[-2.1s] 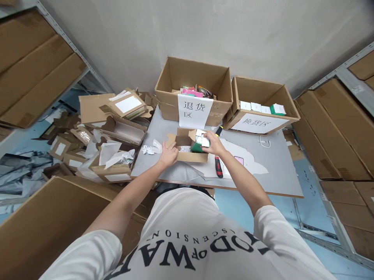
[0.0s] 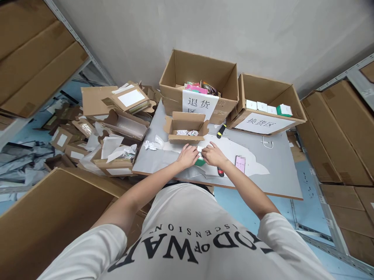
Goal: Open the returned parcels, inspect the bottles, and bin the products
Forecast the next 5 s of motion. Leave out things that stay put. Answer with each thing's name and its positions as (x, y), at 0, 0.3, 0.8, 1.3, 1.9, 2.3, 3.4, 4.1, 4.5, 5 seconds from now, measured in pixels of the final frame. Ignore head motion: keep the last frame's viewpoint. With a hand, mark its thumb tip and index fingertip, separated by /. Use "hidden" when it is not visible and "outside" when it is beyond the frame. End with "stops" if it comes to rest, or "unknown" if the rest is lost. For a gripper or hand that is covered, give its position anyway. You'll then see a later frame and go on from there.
green and white product box: (200, 157) (202, 157) (202, 156) (201, 157) (202, 159) (203, 158) (208, 159) stops
light blue bottle with silver lid: hidden hidden (202, 149) (202, 151) (210, 148) (218, 133) (206, 139) (217, 140) (216, 142) (214, 142)
left hand: (199, 156)/(198, 156) (199, 157)/(203, 154) (202, 164)/(198, 160) (202, 164)/(202, 148) (202, 163)/(200, 148) (205, 156)/(201, 141) (205, 140)/(204, 133) (203, 144)/(207, 142) (207, 157)/(210, 151) (208, 161)/(202, 151)
right hand: (203, 158)/(202, 155) (207, 152)/(204, 149) (204, 155)/(201, 152) (204, 159)/(200, 155) (216, 155)/(210, 139) (239, 138)/(240, 122) (222, 151)/(220, 144) (226, 145)/(225, 138) (223, 145)/(221, 140) (228, 138)/(228, 133)

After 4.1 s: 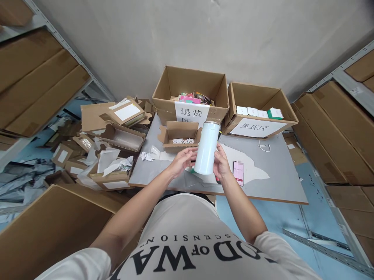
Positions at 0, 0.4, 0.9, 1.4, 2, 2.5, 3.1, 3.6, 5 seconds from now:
light blue bottle with silver lid: (207, 148) (207, 150) (204, 149) (204, 152) (208, 155) (206, 154) (210, 142) (203, 153) (211, 159)
left hand: (193, 152)/(197, 150) (197, 165)/(201, 159) (199, 169)/(194, 159) (204, 174)/(194, 160) (195, 174)/(203, 167) (198, 178)/(196, 165) (190, 166)/(189, 155) (188, 170)/(196, 167) (196, 167)/(197, 155)
right hand: (214, 152)/(214, 145) (213, 153)/(212, 148) (217, 145)/(218, 140) (211, 139)/(217, 133) (222, 137)/(210, 136) (220, 141)/(222, 135) (223, 135)/(226, 124) (218, 150)/(222, 143) (220, 161)/(221, 149)

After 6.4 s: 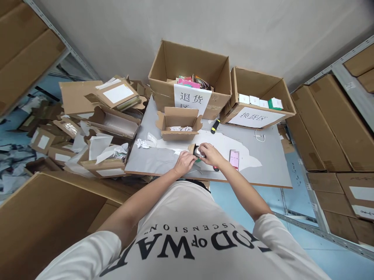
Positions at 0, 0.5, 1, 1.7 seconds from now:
left hand: (195, 159)/(196, 161) (193, 159)/(193, 159) (195, 155)/(196, 146) (196, 156)/(198, 148)

